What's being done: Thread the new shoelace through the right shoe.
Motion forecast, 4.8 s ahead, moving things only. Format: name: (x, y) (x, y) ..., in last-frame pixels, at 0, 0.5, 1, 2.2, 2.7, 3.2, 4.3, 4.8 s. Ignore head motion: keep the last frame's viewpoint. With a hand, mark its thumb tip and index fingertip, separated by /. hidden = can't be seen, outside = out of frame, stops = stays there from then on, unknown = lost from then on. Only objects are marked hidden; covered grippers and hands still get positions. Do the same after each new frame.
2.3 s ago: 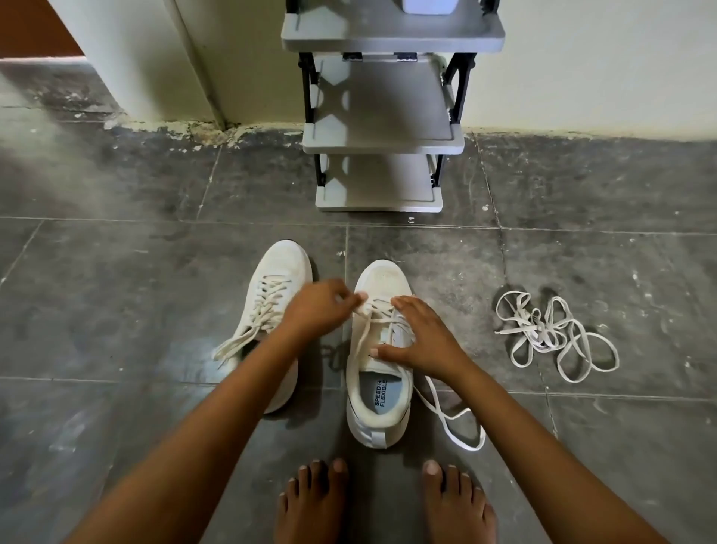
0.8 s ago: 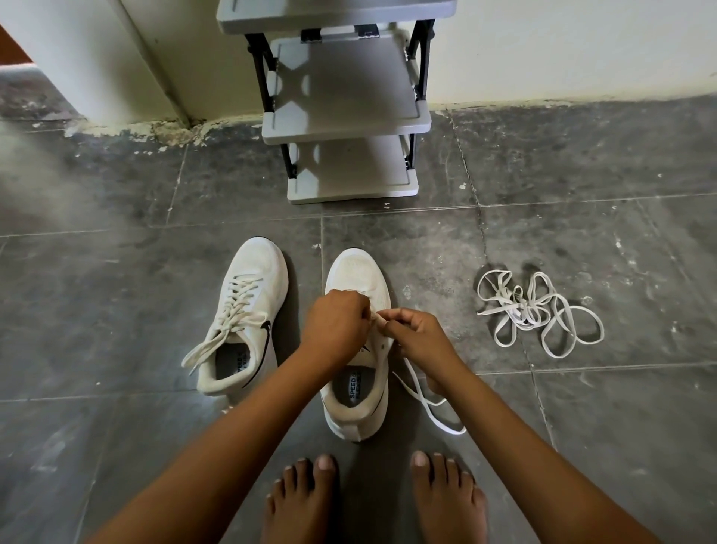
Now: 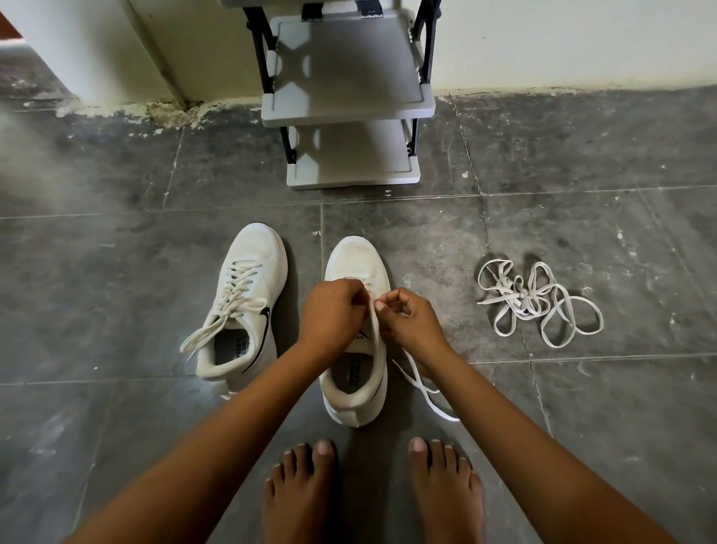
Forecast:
flat white shoelace: (406, 353) (385, 299) (380, 322) (390, 323) (395, 305) (351, 294) stops
left hand: (362, 298)/(369, 294) (337, 317)/(324, 319) (335, 307)/(324, 318) (330, 310)/(318, 321) (332, 311)/(319, 322) (325, 315)/(333, 309) (318, 289)/(326, 291) (334, 283)/(320, 299)
right hand: (377, 302)/(373, 304) (466, 206)/(462, 202) (380, 303)/(384, 309) (410, 368)/(407, 363) (451, 284)/(456, 283) (359, 301)/(356, 294) (349, 314)/(358, 281) (347, 323)/(361, 276)

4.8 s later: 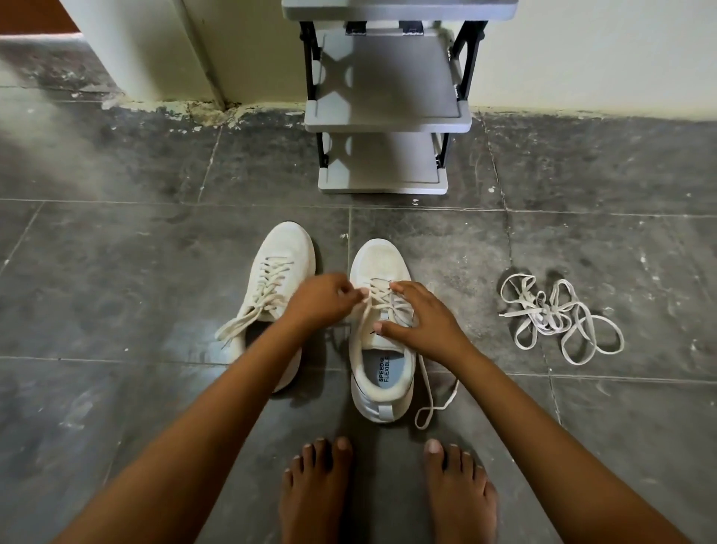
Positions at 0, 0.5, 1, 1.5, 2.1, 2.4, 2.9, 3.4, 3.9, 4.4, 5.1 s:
flat white shoelace: (382, 299) (368, 295) (389, 294) (395, 296) (391, 293) (390, 302) (397, 301) (409, 308) (416, 329) (411, 324) (418, 316)
left hand: (364, 284)/(349, 299) (314, 178)/(318, 234) (368, 286)/(382, 290) (391, 304)/(391, 303) (393, 308)/(390, 302) (372, 321)/(353, 319) (368, 323)/(354, 314) (360, 315)/(347, 327) (355, 321)/(347, 326) (359, 317)/(350, 324) (366, 325)/(354, 326)
right hand: (374, 323)/(389, 279) (371, 326)/(383, 284) (401, 315)/(399, 311) (408, 316)/(404, 309) (408, 308)/(401, 309) (427, 293)/(421, 298) (410, 294)/(418, 301) (479, 245)/(480, 261) (424, 347)/(421, 352) (449, 385)/(470, 382) (475, 225)/(479, 225)

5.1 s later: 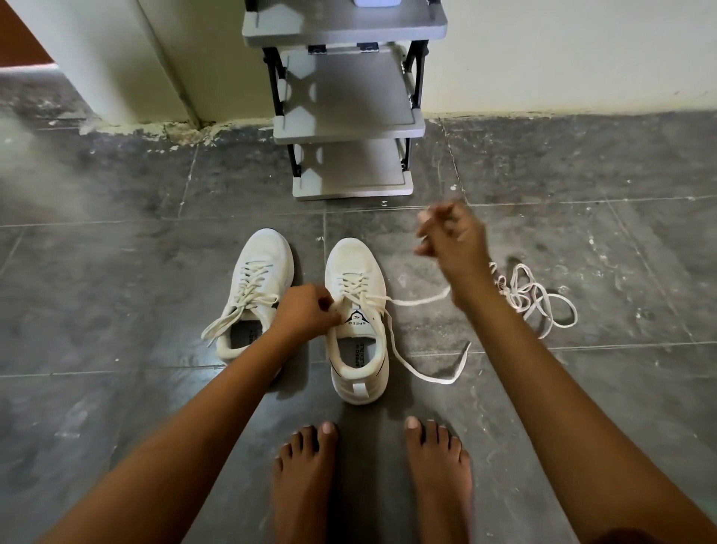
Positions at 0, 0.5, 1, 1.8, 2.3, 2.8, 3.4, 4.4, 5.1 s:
flat white shoelace: (383, 301) (351, 288) (349, 286) (350, 291) (348, 291) (343, 291) (342, 288) (357, 284) (367, 282)
left hand: (342, 316)/(331, 318) (326, 308)/(332, 307) (327, 308)/(336, 300) (330, 297)/(334, 302) (328, 294)/(331, 300) (271, 223)/(277, 220) (284, 209)/(289, 230) (358, 303)/(362, 303) (368, 302)/(368, 303)
right hand: (425, 217)/(427, 216) (351, 303)/(351, 303) (345, 298)/(344, 303) (346, 307)/(354, 280) (346, 310)/(355, 282) (346, 310)/(362, 278) (348, 311)/(365, 280) (373, 307)/(373, 311) (381, 304)/(372, 303)

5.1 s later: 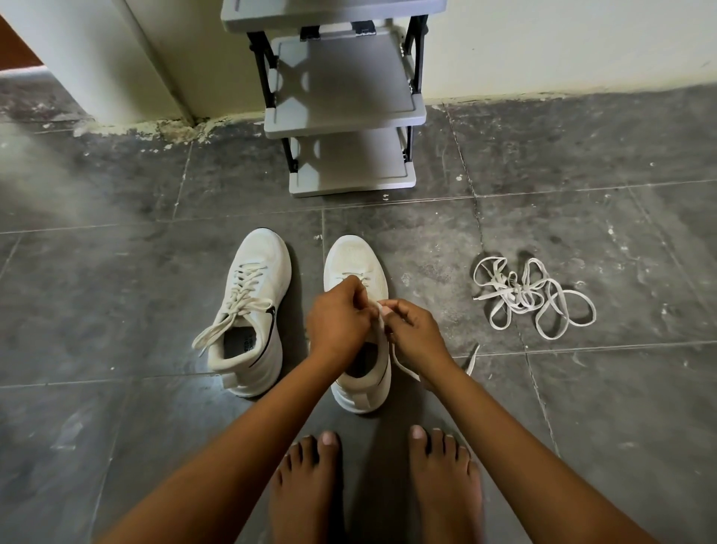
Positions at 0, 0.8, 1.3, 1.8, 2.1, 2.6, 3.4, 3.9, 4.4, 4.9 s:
flat white shoelace: (365, 284) (377, 305) (369, 312) (382, 310) (384, 320) (386, 319) (346, 290) (345, 287) (344, 289) (348, 298)
left hand: (367, 305)/(366, 307) (347, 326)/(324, 305) (345, 326)/(325, 321) (338, 320)/(321, 325) (336, 321)/(320, 326) (338, 320)/(323, 325) (325, 319)/(330, 316) (328, 316)/(332, 314) (327, 311)/(333, 308) (332, 307)/(333, 311)
right hand: (381, 307)/(371, 305) (429, 239)/(413, 247) (376, 323)/(394, 337) (428, 271)/(425, 290) (424, 357)/(422, 368) (474, 361)/(485, 363) (341, 311)/(342, 309) (336, 306)/(339, 312) (335, 310)/(349, 291) (340, 330)/(354, 288)

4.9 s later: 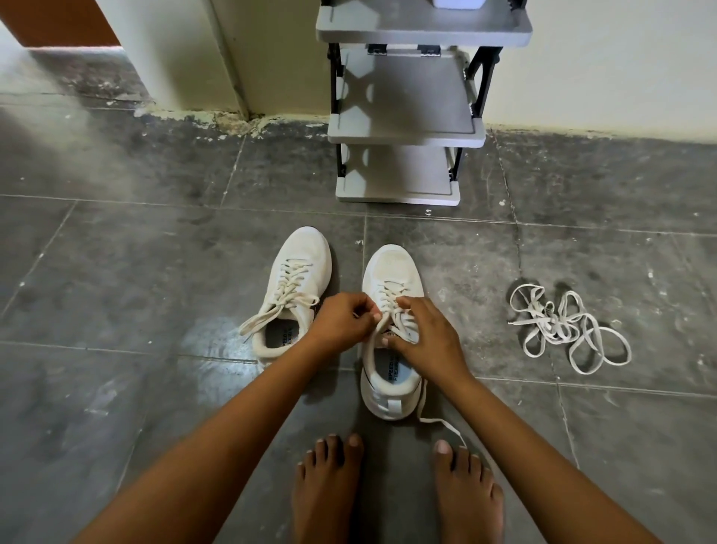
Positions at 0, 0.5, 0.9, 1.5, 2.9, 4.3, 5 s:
left hand: (375, 312)/(375, 315) (303, 211)/(313, 207) (346, 246)/(356, 269) (340, 270)/(359, 250) (396, 326)/(397, 330) (400, 327)/(408, 336) (399, 327)/(410, 336)
right hand: (380, 335)/(397, 296) (388, 344)/(405, 302) (388, 342)/(411, 302) (397, 339)/(410, 328) (403, 340)/(408, 327) (412, 328)/(410, 320) (413, 329)/(413, 320)

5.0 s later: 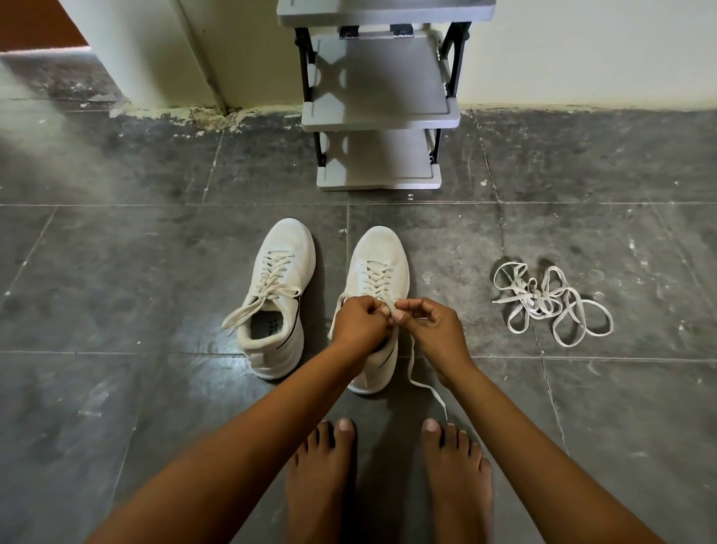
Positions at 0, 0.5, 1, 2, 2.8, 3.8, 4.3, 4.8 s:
flat white shoelace: (378, 284) (378, 283) (376, 282) (372, 284) (372, 280) (377, 293) (400, 301) (395, 301)
left hand: (382, 311)/(392, 320) (381, 312)/(382, 315) (377, 309)/(381, 313) (364, 301)/(362, 302) (377, 300)/(374, 304) (359, 294)/(349, 282) (369, 312)/(342, 291) (357, 320)/(342, 308)
right hand: (394, 312)/(395, 304) (391, 315)/(392, 305) (392, 310)/(390, 302) (383, 308)/(386, 308) (393, 310)/(391, 305) (403, 301)/(396, 304) (463, 238)/(456, 245) (466, 241)/(462, 262)

